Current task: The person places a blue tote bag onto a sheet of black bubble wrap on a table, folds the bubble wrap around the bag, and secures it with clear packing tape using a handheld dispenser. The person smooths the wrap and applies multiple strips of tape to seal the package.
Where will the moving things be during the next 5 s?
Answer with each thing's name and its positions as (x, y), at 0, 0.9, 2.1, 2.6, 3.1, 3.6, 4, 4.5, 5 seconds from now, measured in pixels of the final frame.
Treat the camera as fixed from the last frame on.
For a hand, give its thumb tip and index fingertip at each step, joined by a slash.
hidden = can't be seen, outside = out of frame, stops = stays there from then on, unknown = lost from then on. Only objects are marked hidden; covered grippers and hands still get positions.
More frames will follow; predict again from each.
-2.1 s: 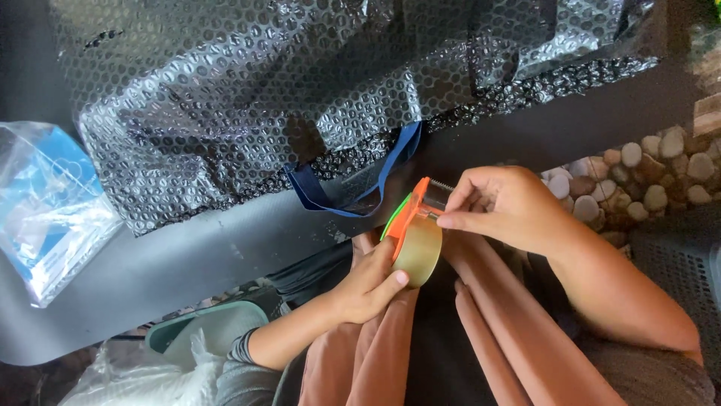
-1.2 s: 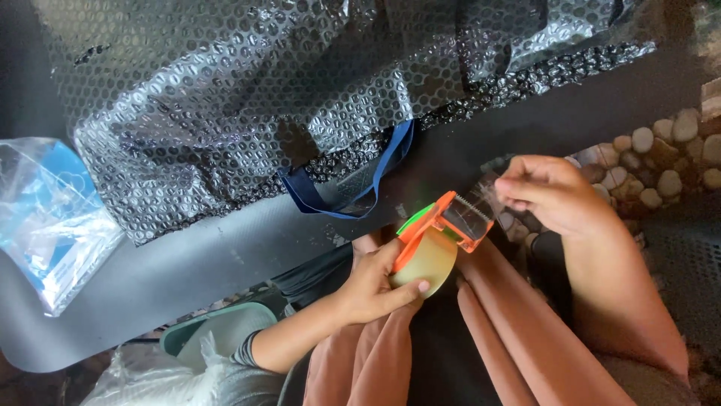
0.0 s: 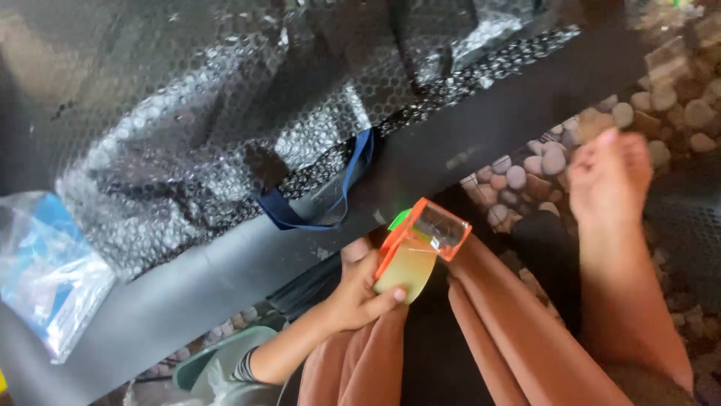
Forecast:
orange tape dispenser with tape roll: (415, 250) (403, 241) (385, 236) (399, 242) (405, 246) (409, 256) (414, 257) (417, 260) (412, 253)
clear tape strip: (594, 124) (621, 90) stops
clear tape strip: hidden hidden hidden hidden (435, 186) (443, 208) (446, 213) (510, 165) (573, 117)
left hand: (402, 288)/(384, 278) (390, 290)/(387, 263) (395, 285)/(373, 270) (399, 297)/(378, 277) (396, 293)/(376, 280) (402, 308)/(379, 286) (401, 306)/(376, 291) (406, 306)/(388, 290) (404, 299)/(392, 279)
right hand: (601, 134)/(604, 145) (651, 112)/(654, 112) (401, 238)/(405, 235) (429, 239)/(438, 238) (441, 183)/(451, 176) (425, 202)/(428, 198) (433, 210)/(443, 215) (546, 164)/(553, 168) (578, 111)/(579, 125)

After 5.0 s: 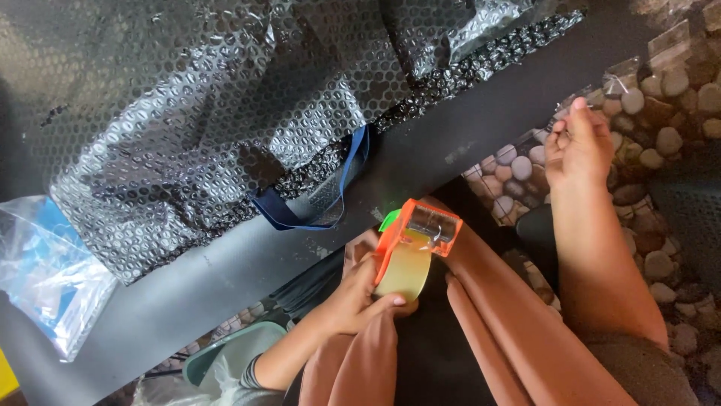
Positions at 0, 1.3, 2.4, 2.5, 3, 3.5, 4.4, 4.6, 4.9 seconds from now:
orange tape dispenser with tape roll: (409, 250) (392, 243) (401, 246) (399, 246) (406, 255) (421, 263) (421, 240) (418, 230) (419, 228)
clear tape strip: hidden hidden (422, 198) (421, 186) (433, 206) (461, 221) (659, 58) (701, 23) outside
left hand: (401, 297)/(389, 277) (394, 293)/(380, 275) (392, 293)/(376, 278) (391, 293)/(377, 276) (395, 302)/(373, 286) (409, 309)/(385, 294) (403, 284)/(400, 259) (399, 275)/(395, 256) (399, 274)/(395, 250)
right hand: (579, 100)/(580, 115) (413, 220)/(418, 226) (449, 189)/(459, 185) (439, 183)/(449, 179) (425, 199)/(444, 202) (452, 217)/(468, 223) outside outside outside

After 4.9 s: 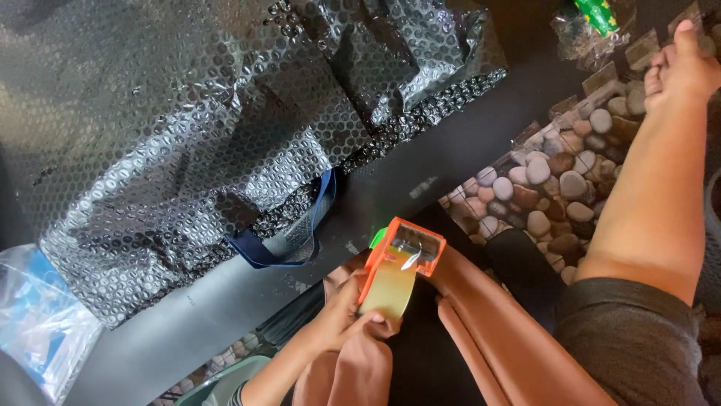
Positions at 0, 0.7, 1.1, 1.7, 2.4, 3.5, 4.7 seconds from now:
orange tape dispenser with tape roll: (395, 267) (353, 253) (361, 274) (370, 287) (391, 291) (398, 299) outside
clear tape strip: (685, 23) hidden hidden hidden hidden (691, 36) hidden
clear tape strip: hidden hidden hidden hidden (414, 224) (511, 170) hidden
left hand: (377, 314)/(374, 289) (360, 306)/(353, 279) (366, 327)/(354, 287) (382, 344)/(365, 278) (385, 343)/(373, 322) (384, 356)/(366, 336) (51, 358)/(24, 391)
right hand: (690, 19)/(681, 40) (364, 241)/(360, 200) (358, 253)/(361, 256) (377, 269)/(396, 268) (406, 217)/(430, 210) (532, 168)/(530, 181) (456, 190)/(477, 192)

